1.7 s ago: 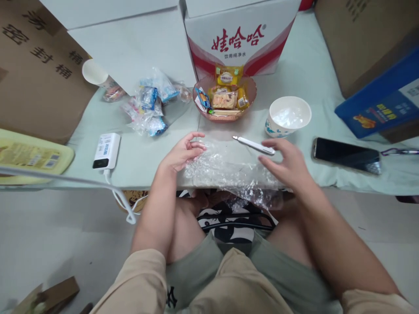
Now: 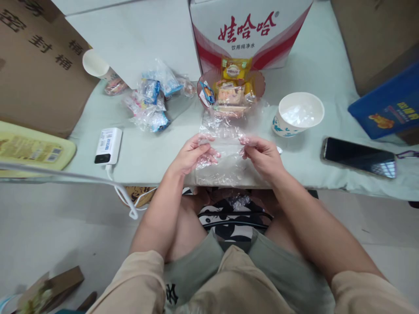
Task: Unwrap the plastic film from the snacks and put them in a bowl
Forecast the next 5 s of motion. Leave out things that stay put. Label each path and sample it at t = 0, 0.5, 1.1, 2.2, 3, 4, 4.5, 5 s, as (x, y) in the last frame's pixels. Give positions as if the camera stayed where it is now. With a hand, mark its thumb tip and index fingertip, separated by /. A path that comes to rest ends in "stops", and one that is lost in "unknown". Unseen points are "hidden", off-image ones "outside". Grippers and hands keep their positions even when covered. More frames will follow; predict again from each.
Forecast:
clear plastic film: (228, 150) (222, 160) (229, 152) (231, 130) (281, 89) hidden hidden hidden
light blue snack packet: (170, 84) (170, 84) (170, 84) (170, 84) (170, 84) (170, 84) (190, 99) (213, 116)
clear plastic film: (168, 78) (168, 78) (168, 78) (168, 78) (168, 78) (168, 78) (189, 95) (213, 115)
left hand: (213, 147)/(213, 142) (213, 148)/(209, 136) (215, 140)/(223, 143) (211, 142)/(205, 141) (279, 97)/(276, 100) (304, 121)/(302, 124) (180, 79)/(178, 68) unknown
right hand: (241, 146)/(238, 146) (233, 164)/(228, 154) (237, 145)/(242, 151) (243, 146)/(246, 145) (239, 158)/(234, 159) (243, 154)/(235, 159) (220, 156)/(212, 159) (216, 151)/(210, 151)

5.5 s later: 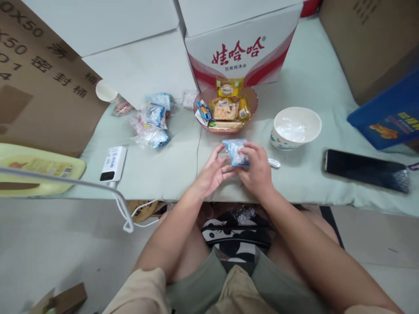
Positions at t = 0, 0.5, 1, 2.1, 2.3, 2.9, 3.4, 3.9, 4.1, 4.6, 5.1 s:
white utility knife: (272, 162) (247, 154) (237, 154) (260, 159) stops
light blue snack packet: (236, 152) (201, 145) (212, 146) (228, 167) (223, 174) (221, 159) (224, 160) (234, 125) (239, 106) (209, 94) (208, 115)
clear plastic film: (236, 152) (206, 147) (217, 146) (220, 162) (210, 163) (204, 165) (197, 159) (172, 141) (172, 130) (164, 128) (160, 133)
left hand: (224, 155)/(223, 146) (203, 144)/(192, 136) (219, 161)/(211, 141) (209, 153)/(209, 156) (197, 146)/(195, 152) (178, 155)/(171, 165) (195, 178)/(195, 184) (140, 145)/(158, 154) (144, 142)/(157, 152) (134, 142)/(147, 153) (133, 145)/(142, 157)
right hand: (237, 163)/(236, 151) (243, 161)/(237, 152) (241, 162)/(237, 165) (239, 173)/(234, 156) (238, 173)/(232, 167) (233, 197)/(217, 184) (222, 173)/(224, 155) unknown

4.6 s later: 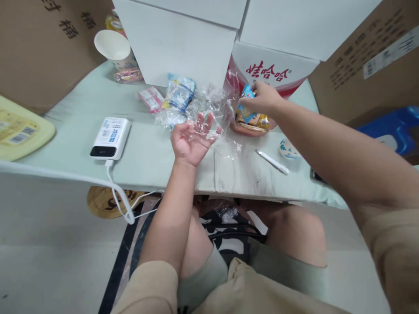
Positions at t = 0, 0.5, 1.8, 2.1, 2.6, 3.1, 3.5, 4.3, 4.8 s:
light blue snack packet: (247, 96) (241, 114) stops
clear plastic film: (213, 112) (212, 116) (246, 153) (254, 154) (262, 175) (250, 168) (242, 164) (261, 182) (250, 170)
left hand: (188, 116)/(194, 131) (188, 119)/(194, 133) (220, 134)/(215, 137) (232, 156)/(222, 134) (235, 156)/(224, 161) (227, 141)/(223, 143) (228, 156)/(222, 135) (244, 141)/(243, 144) (248, 157)/(247, 155)
right hand: (241, 95)/(249, 97) (238, 107)/(243, 106) (276, 161)/(280, 148) (286, 166)/(284, 153) (299, 171)/(298, 175) (283, 171)/(287, 159) (260, 191)/(252, 186) (261, 170)/(262, 172) (263, 167)/(258, 162)

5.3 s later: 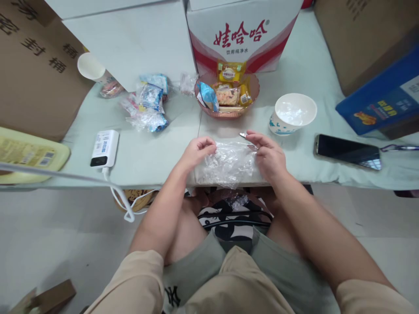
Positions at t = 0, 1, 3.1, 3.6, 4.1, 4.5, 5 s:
clear plastic film: (227, 162) (229, 154) hidden hidden hidden hidden hidden
bunch of blue snack packets: (156, 123) (156, 123) (156, 123) (156, 123) (162, 126) (224, 121) (222, 140)
clear plastic film: (152, 121) (152, 121) (152, 121) (152, 121) (160, 125) (223, 120) (222, 140)
left hand: (216, 147)/(214, 148) (211, 146)/(214, 144) (223, 140)/(222, 149) (220, 150)/(220, 156) (225, 160)/(226, 156) (213, 145)/(221, 145) (217, 143)/(211, 124)

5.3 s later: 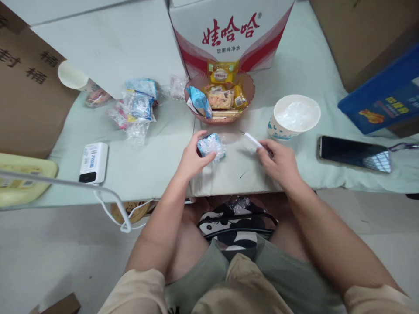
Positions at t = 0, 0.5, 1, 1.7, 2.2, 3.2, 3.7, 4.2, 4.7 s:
white utility knife: (257, 143) (232, 157) (247, 146) (250, 145) stops
bunch of blue snack packets: (211, 147) (198, 138) (222, 163) (227, 162) (225, 161) (235, 163) (232, 170) (229, 131) (227, 98)
clear plastic film: (211, 147) (198, 138) (221, 157) (219, 170) (220, 174) (211, 169) (165, 155) (137, 144) (157, 151)
left hand: (215, 152)/(207, 133) (204, 145)/(191, 130) (206, 148)/(202, 142) (221, 158)/(221, 155) (215, 150)/(215, 155) (197, 140)/(205, 144) (118, 136)/(146, 135) (116, 131)/(129, 138) (141, 134)/(163, 136)
right hand: (258, 150)/(252, 149) (236, 162)/(229, 164) (246, 153)/(239, 147) (213, 201)/(206, 199) (242, 162)/(240, 164) (228, 163)/(229, 151) (228, 176)/(232, 164) unknown

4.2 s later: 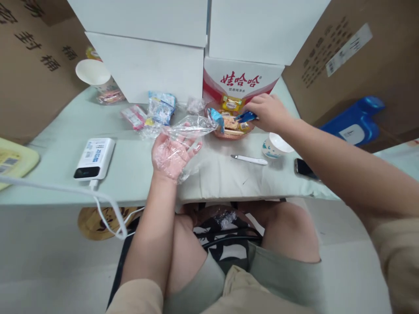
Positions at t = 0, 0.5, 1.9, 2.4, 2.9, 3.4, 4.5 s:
bunch of blue snack packets: (239, 144) (236, 121) stops
clear plastic film: (183, 140) (198, 148) (237, 159) (243, 177) (236, 175) (242, 186) (241, 168)
left hand: (168, 127)/(178, 134) (187, 133)/(204, 138) (212, 161)/(204, 147) (220, 184)/(215, 160) (214, 153)/(210, 154) (241, 176)/(237, 160) (232, 146)/(225, 150)

